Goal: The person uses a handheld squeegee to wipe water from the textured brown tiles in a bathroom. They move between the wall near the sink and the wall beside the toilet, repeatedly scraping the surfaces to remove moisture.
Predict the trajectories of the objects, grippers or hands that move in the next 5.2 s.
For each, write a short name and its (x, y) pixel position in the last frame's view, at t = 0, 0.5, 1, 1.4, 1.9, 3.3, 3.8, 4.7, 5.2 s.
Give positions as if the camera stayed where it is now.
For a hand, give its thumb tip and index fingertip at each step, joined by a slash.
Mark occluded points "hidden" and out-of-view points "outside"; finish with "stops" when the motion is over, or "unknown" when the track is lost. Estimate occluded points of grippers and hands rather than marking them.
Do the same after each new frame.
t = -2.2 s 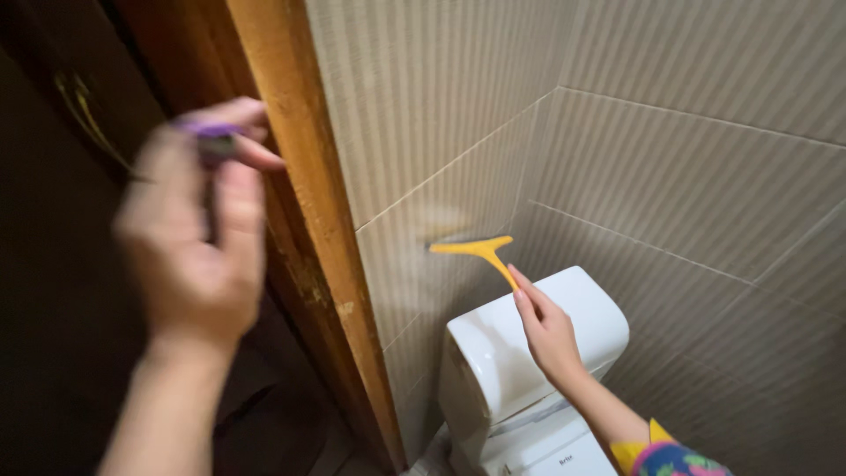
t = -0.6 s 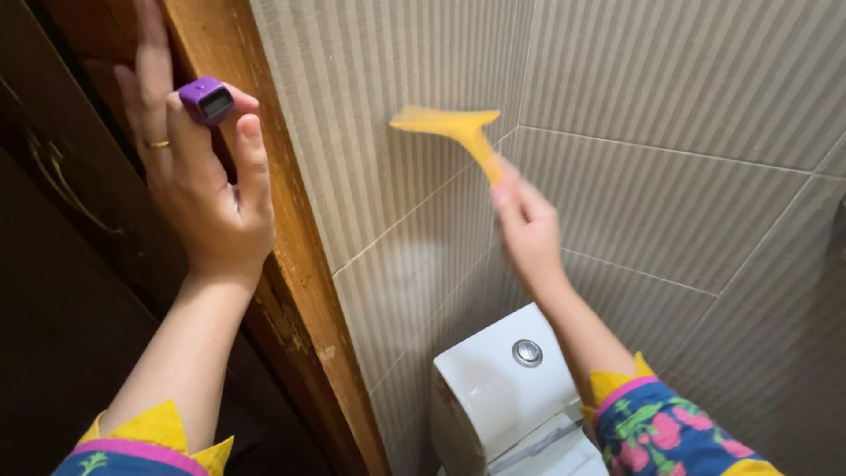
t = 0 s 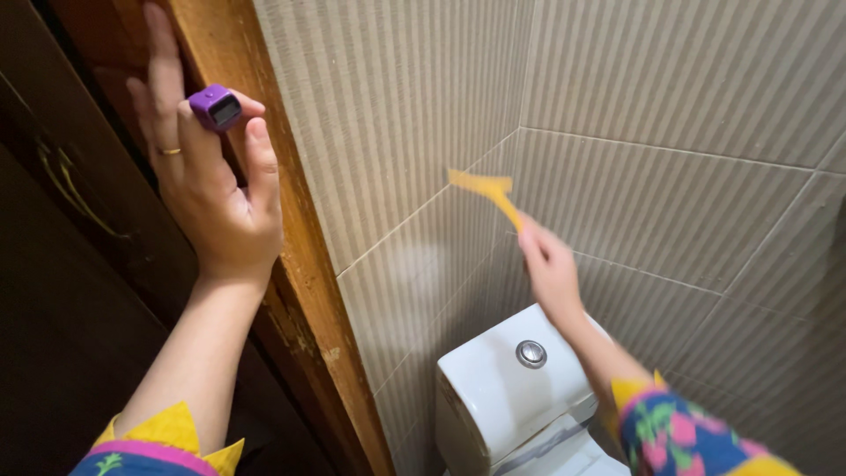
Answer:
yellow handheld squeegee: (496, 193) (479, 239) outside (441, 241) (518, 54) (467, 285) (436, 303) (412, 311) (479, 213)
left hand: (249, 118)/(251, 120) (238, 124)/(246, 119) (251, 138)/(256, 137) (233, 127)/(239, 128) (242, 137)/(246, 138) (279, 143)/(282, 137) (332, 183)/(290, 166) (368, 315)/(306, 249) (361, 314)/(313, 252)
right hand: (524, 236)/(518, 218) (500, 273)/(501, 256) (470, 61)/(463, 5) (473, 276)/(466, 245) (546, 94)/(545, 69) (474, 308)/(474, 312) (461, 339)/(462, 348) (450, 337)/(443, 340) (480, 222)/(478, 227)

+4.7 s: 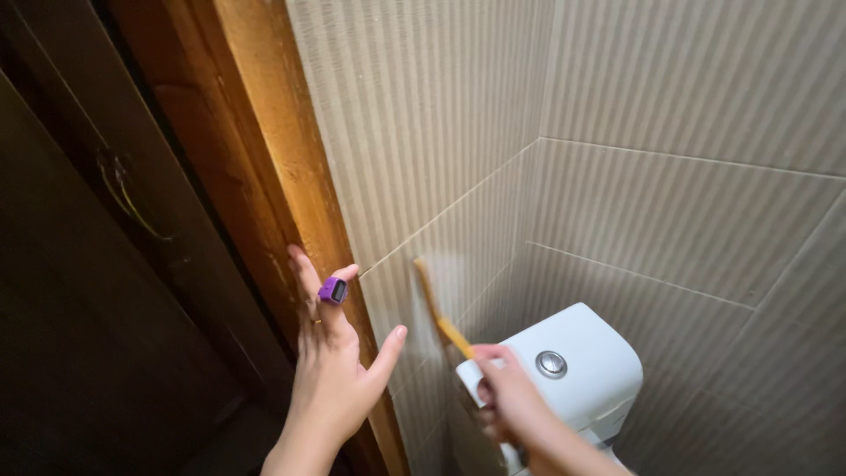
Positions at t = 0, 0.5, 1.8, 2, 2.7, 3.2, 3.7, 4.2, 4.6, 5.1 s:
yellow handheld squeegee: (446, 327) (519, 230) (537, 289) (534, 294) (450, 347) (483, 353) (436, 392) (520, 370) (541, 400) (716, 345)
left hand: (402, 331)/(347, 263) (396, 330)/(354, 266) (406, 322)/(367, 260) (413, 328)/(366, 258) (409, 319)/(321, 259) (409, 352)/(376, 293) (406, 372)/(330, 298) (413, 379)/(338, 299) (405, 380)/(327, 297) (386, 356)/(362, 309)
right hand: (482, 357)/(475, 359) (519, 240)/(518, 245) (544, 289)/(533, 296) (539, 297)/(531, 305) (448, 394)/(449, 378) (495, 413)/(492, 395) (471, 437)/(455, 422) (538, 396)/(535, 374) (565, 420)/(557, 402) (723, 386)/(736, 357)

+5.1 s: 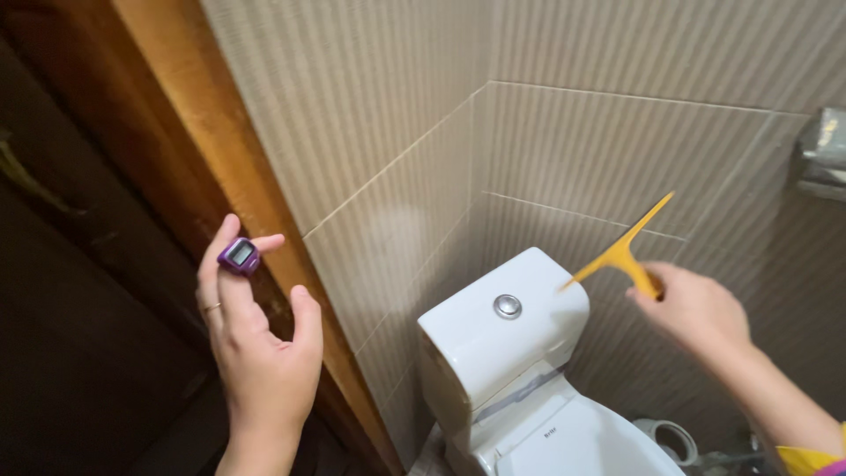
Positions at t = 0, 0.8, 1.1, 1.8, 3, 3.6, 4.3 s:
yellow handheld squeegee: (621, 258) (733, 258) (714, 253) (633, 279) outside hidden hidden
left hand: (303, 289)/(269, 241) (359, 269)/(349, 211) (352, 271)/(364, 244) (356, 264)/(364, 239) (469, 317)/(468, 335) outside unknown
right hand: (625, 292)/(637, 267) (704, 317)/(715, 307) (688, 303)/(682, 309) (626, 309)/(624, 308) outside unknown

